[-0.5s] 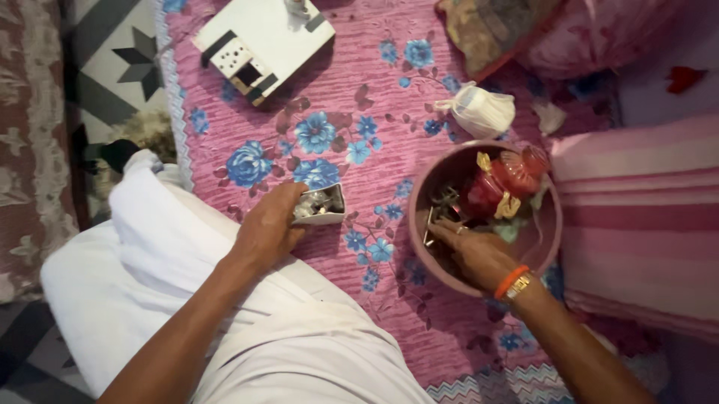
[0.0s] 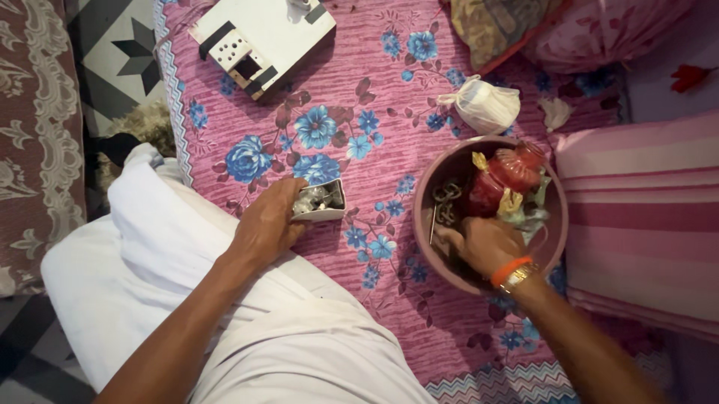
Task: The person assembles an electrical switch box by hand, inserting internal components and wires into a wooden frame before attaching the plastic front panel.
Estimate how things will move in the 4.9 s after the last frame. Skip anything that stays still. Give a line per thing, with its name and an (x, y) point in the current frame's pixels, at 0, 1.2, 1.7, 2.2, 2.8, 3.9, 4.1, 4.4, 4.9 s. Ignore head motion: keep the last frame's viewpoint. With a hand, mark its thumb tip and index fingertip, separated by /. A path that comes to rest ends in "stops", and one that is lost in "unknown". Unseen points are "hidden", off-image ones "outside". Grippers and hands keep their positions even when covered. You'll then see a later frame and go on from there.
small white box of metal parts: (318, 201) (314, 200) (307, 206) (307, 206) (307, 206) (451, 258) (447, 247) (447, 239) (395, 230)
round pink plastic bowl: (490, 215) (490, 215) (490, 215) (487, 224) (486, 226) (469, 223) (465, 226) (478, 223) (415, 206)
red plastic pouch with yellow ties: (504, 180) (504, 180) (504, 180) (504, 180) (504, 180) (504, 180) (504, 180) (504, 180) (399, 158)
crumpled silvery packet: hidden (545, 209) (536, 225) (536, 225) (536, 225) (536, 225) (536, 225) (536, 225) (476, 190)
left hand: (302, 228)/(303, 185) (302, 227)/(300, 184) (404, 253)/(428, 230) (422, 256)/(426, 247) (349, 239)/(376, 191) (470, 239)/(472, 236) (477, 245)/(477, 231) (420, 210)/(406, 162) (337, 216)/(339, 198)
right hand: (444, 234)/(462, 234) (482, 248)/(484, 238) (471, 247)/(477, 243) (441, 243)/(458, 195) (432, 259)/(449, 245) (530, 234)/(533, 208) (532, 233)/(535, 212) (500, 252)/(506, 242) (513, 276)/(555, 256)

